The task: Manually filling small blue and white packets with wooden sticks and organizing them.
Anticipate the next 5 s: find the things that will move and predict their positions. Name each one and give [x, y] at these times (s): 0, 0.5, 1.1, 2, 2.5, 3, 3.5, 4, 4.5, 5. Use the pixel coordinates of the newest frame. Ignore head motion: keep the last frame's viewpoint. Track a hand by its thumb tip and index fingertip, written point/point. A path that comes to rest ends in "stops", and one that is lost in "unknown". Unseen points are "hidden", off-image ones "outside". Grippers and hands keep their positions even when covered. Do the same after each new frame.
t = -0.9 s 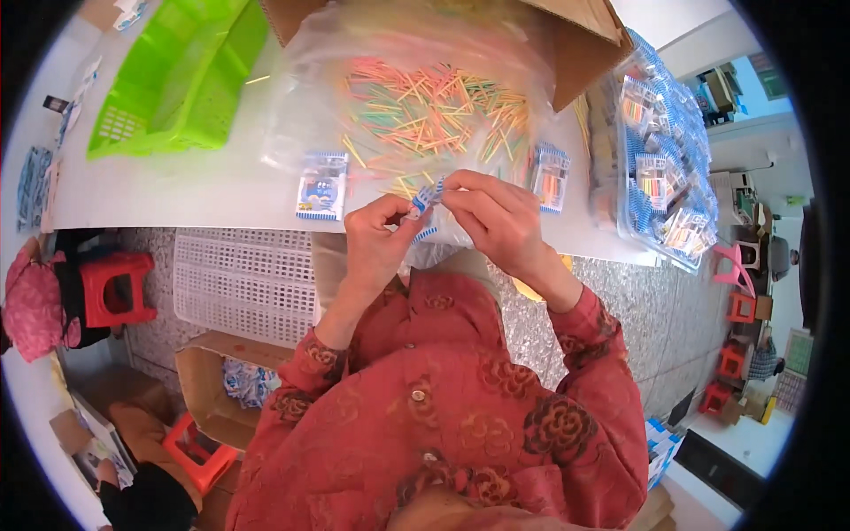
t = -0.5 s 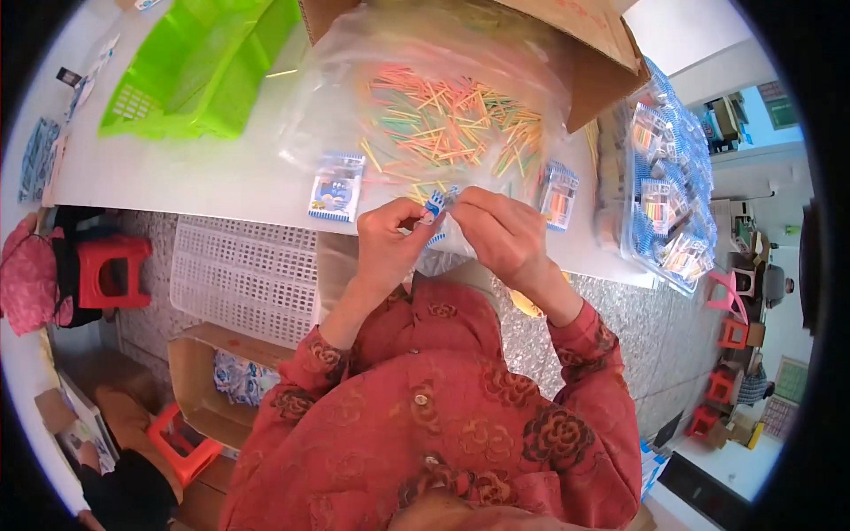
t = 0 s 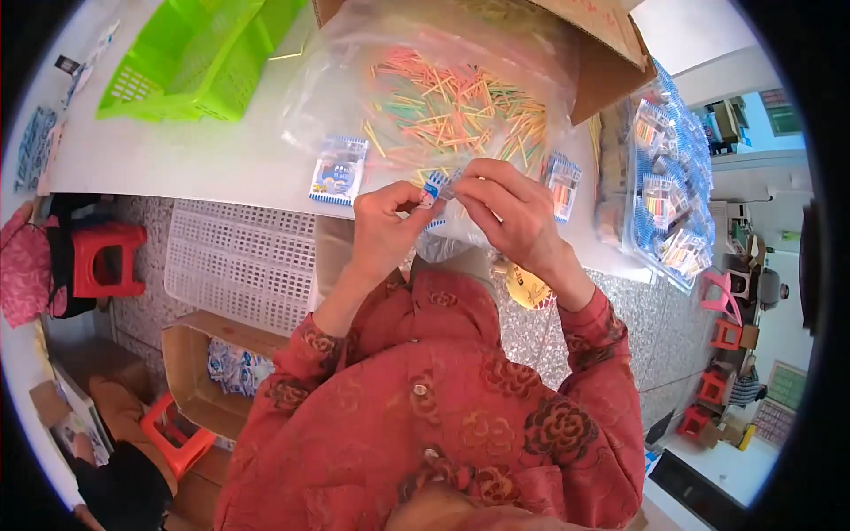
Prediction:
small blue and white packet: [436, 196] [437, 210] [413, 192] [398, 198] [409, 203] [407, 202] [410, 202] [430, 185] [454, 183] [452, 165]
bunch of pink wooden sticks: hidden hidden hidden hidden hidden hidden [474, 75] [500, 107] [501, 168] [488, 139]
left hand: [435, 206]/[427, 205] [437, 208]/[428, 207] [418, 200]/[408, 196] [400, 211]/[395, 204] [410, 215]/[406, 210] [408, 217]/[405, 205] [409, 216]/[406, 206] [428, 197]/[425, 185] [453, 193]/[455, 181] [450, 177]/[446, 169]
right hand: [468, 196]/[466, 186] [460, 211]/[456, 199] [432, 181]/[430, 168] [461, 68]/[460, 60] [445, 79]/[445, 78] [431, 72]/[430, 64] [457, 85]/[466, 87] [479, 119]/[482, 122] [481, 171]/[480, 160] [477, 147]/[472, 140]

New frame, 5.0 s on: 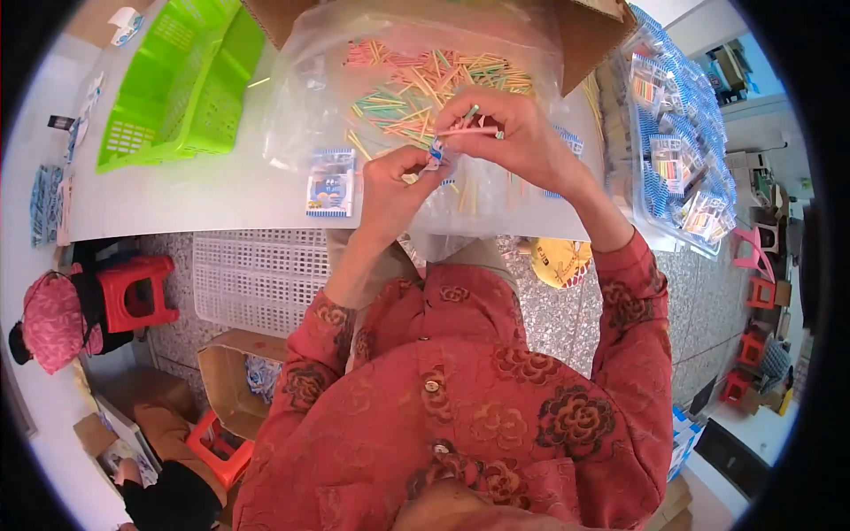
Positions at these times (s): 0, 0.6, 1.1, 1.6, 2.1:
small blue and white packet: [440, 159] [440, 146] [436, 141] [450, 145] [457, 156]
bunch of pink wooden sticks: [464, 129] [444, 138] [434, 152] [448, 158] [452, 168]
left hand: [440, 172]/[435, 164] [439, 166]/[437, 155] [440, 162]/[443, 144] [424, 147]/[427, 144] [448, 164]/[446, 155]
right hand: [453, 139]/[448, 133] [447, 121]/[440, 109] [457, 103]/[432, 91] [471, 129]/[467, 132] [478, 138]/[471, 142]

